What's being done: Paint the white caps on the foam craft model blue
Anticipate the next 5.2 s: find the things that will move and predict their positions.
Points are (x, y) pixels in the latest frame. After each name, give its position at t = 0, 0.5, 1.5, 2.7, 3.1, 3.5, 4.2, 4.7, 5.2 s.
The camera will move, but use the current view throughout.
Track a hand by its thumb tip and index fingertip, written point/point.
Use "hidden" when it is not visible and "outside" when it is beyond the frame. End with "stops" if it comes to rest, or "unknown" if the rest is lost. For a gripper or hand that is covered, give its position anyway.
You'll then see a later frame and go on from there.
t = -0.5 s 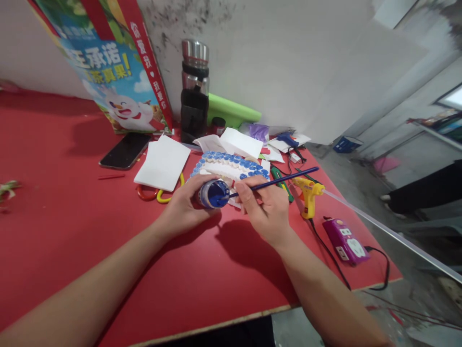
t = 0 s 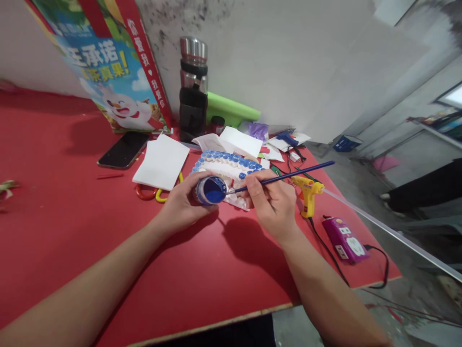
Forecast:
small jar of blue paint: (211, 191) (210, 190) (210, 190) (205, 186) (199, 185) (177, 174) (151, 215) stops
blue paintbrush: (280, 177) (322, 166) (321, 165) (321, 159) (310, 199) (283, 197) (258, 188) (258, 194) (270, 242)
foam model with white and blue caps: (228, 174) (228, 174) (228, 174) (228, 174) (228, 174) (228, 174) (227, 177) (227, 178) (228, 203)
left hand: (219, 205)/(216, 177) (218, 204)/(215, 176) (217, 204)/(215, 177) (216, 198)/(206, 172) (217, 197)/(202, 174) (199, 192)/(180, 162) (172, 226)/(156, 200) stops
right hand: (248, 179)/(246, 189) (289, 160)/(279, 173) (283, 163)/(275, 170) (293, 156)/(285, 172) (306, 178)/(297, 173) (254, 187)/(283, 170) (238, 187)/(265, 167) (240, 187)/(263, 166) (244, 238)/(267, 209)

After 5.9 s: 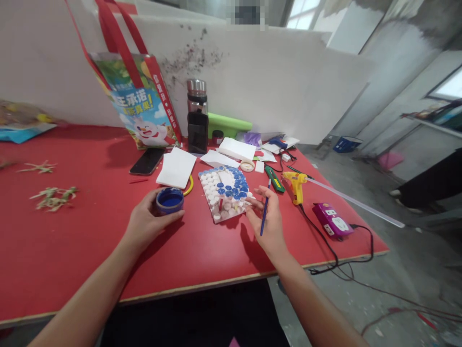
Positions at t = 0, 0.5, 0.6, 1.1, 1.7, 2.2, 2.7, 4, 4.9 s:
small jar of blue paint: (170, 202) (170, 202) (169, 202) (173, 225) (186, 224) (169, 222) hidden (193, 184) (201, 197)
blue paintbrush: (266, 207) (249, 226) (259, 223) (260, 169) (249, 166) (262, 176) (275, 204) (266, 191) (267, 154)
foam model with white and blue caps: (226, 193) (218, 194) (219, 194) (219, 194) (217, 191) (218, 197) (220, 201) (227, 173) (224, 172)
left hand: (186, 209)/(172, 193) (186, 208)/(172, 192) (186, 208)/(172, 192) (191, 235)/(178, 213) (204, 228)/(186, 211) (187, 227)/(170, 210) unknown
right hand: (248, 206)/(257, 191) (233, 221)/(241, 201) (242, 218)/(250, 200) (252, 168)/(252, 161) (245, 165)/(241, 161) (257, 175)/(254, 170) (267, 199)/(263, 192) (253, 190)/(258, 180) (258, 146)/(248, 162)

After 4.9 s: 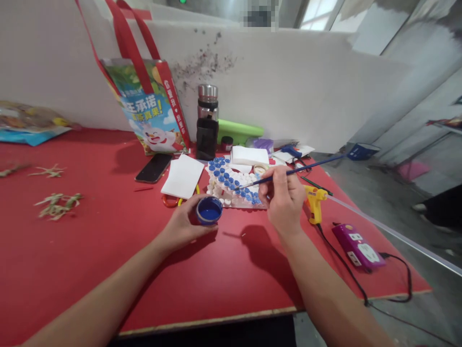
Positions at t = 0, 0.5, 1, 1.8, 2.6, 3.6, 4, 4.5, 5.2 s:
blue paintbrush: (289, 173) (248, 194) (245, 196) (248, 195) (251, 192) (287, 178) (277, 193) (261, 202) (259, 202)
right hand: (278, 164)/(265, 180) (233, 197)/(230, 207) (228, 201)/(226, 210) (230, 199)/(229, 208) (233, 198)/(232, 209) (261, 179)/(261, 189) (259, 190)/(258, 198) (245, 199)/(243, 208) (243, 199)/(242, 209)

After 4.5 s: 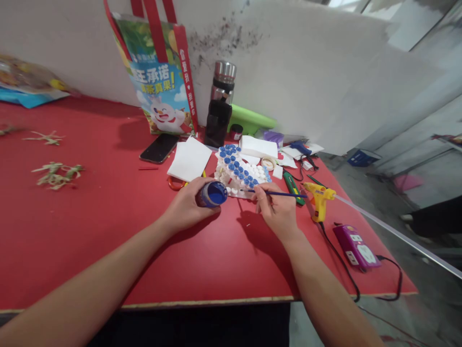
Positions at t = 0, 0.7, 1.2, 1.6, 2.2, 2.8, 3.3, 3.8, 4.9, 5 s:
blue paintbrush: (273, 193) (270, 192) (271, 192) (272, 193) (274, 193) (277, 192) (272, 197) (287, 213) (274, 209) (274, 209)
right hand: (256, 188)/(253, 197) (254, 188)/(252, 198) (254, 187)/(251, 196) (254, 189)/(252, 198) (257, 188)/(255, 200) (259, 187)/(256, 197) (253, 191)/(250, 198) (264, 203)/(258, 203) (258, 197)/(251, 198) (258, 197)/(250, 199)

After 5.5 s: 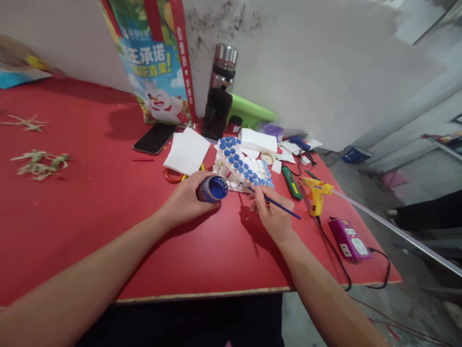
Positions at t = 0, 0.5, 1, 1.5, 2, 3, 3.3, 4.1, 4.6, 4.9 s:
blue paintbrush: (272, 201) (271, 203) (276, 215) (274, 209) (266, 219) (261, 217) (259, 218) (258, 219) (261, 216) (262, 217)
right hand: (257, 190)/(249, 193) (257, 191)/(249, 194) (255, 200)/(249, 199) (257, 199)/(252, 195) (255, 202)/(248, 198) (251, 202)/(249, 197) (249, 204)/(248, 198) (248, 204)/(248, 199) (252, 202)/(249, 197) (252, 202)/(249, 198)

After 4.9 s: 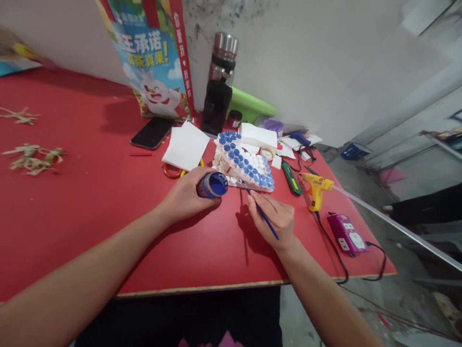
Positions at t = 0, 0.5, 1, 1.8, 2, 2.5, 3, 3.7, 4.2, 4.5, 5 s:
blue paintbrush: (262, 212) (264, 212) (263, 213) (264, 213) (269, 214) (273, 189) (271, 191) stops
right hand: (252, 197)/(249, 193) (253, 197)/(250, 195) (252, 198)/(249, 195) (252, 198)/(250, 197) (254, 197)/(252, 196) (257, 179)/(252, 188) (256, 182)/(251, 188) stops

